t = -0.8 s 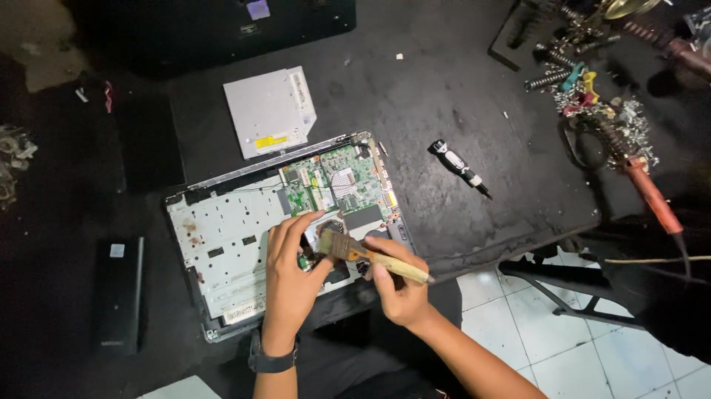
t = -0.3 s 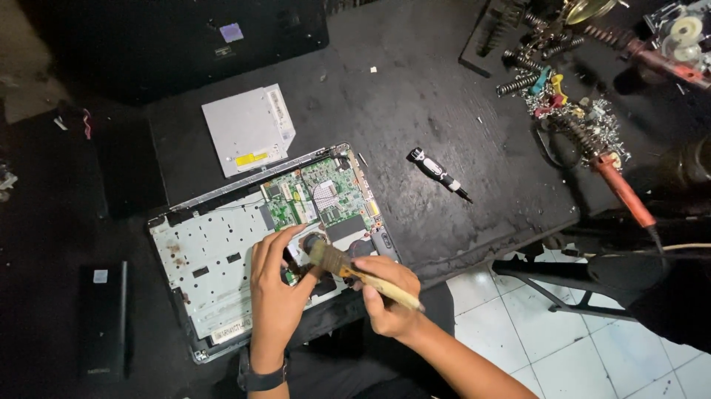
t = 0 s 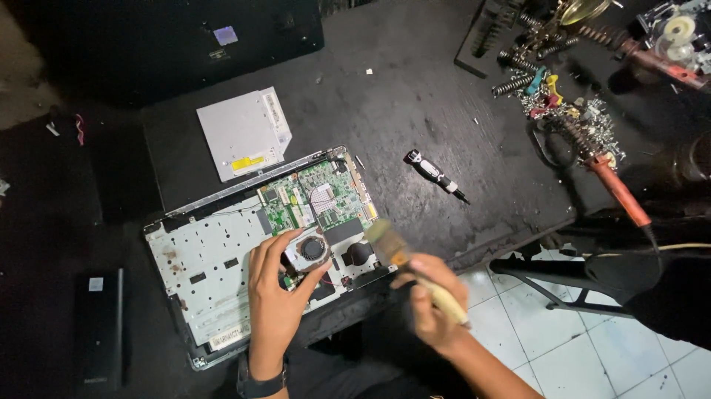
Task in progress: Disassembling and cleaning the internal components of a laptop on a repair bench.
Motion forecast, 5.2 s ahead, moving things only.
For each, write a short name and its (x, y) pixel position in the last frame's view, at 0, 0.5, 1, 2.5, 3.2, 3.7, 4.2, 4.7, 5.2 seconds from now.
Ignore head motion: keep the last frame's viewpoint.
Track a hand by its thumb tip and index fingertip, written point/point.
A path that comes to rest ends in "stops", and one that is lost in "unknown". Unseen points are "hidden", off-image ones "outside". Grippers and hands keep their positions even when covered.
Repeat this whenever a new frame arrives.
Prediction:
wooden-handled paintbrush: (416, 274) (479, 297) (487, 330) (347, 226) (378, 274) (382, 272) (385, 269) (400, 276) (388, 262)
silver laptop cooling fan: (309, 250) (289, 252) (334, 304) (356, 265) (319, 257) (347, 253) (332, 251) (353, 251) (353, 254)
left hand: (324, 265)/(303, 232) (313, 266)/(271, 236) (359, 326)/(319, 278) (369, 281)/(349, 247) (338, 276)/(310, 239) (363, 273)/(340, 235) (352, 268)/(326, 233) (370, 271)/(346, 231) (364, 269)/(348, 240)
right hand: (420, 289)/(416, 265) (468, 310)/(469, 308) (480, 330)/(472, 325) (351, 231)/(348, 222) (368, 279)/(377, 265) (384, 260)/(366, 243) (381, 275)/(377, 258) (389, 261)/(388, 258) (377, 252)/(377, 249)

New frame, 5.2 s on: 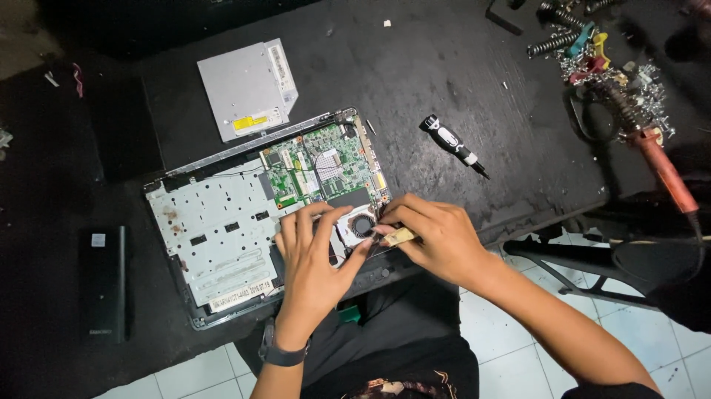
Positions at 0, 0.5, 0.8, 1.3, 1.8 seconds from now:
wooden-handled paintbrush: (394, 237) (392, 207) (390, 199) (387, 192) (388, 189)
right hand: (383, 226)/(383, 223) (384, 202)/(378, 194) (380, 207)/(379, 199) stops

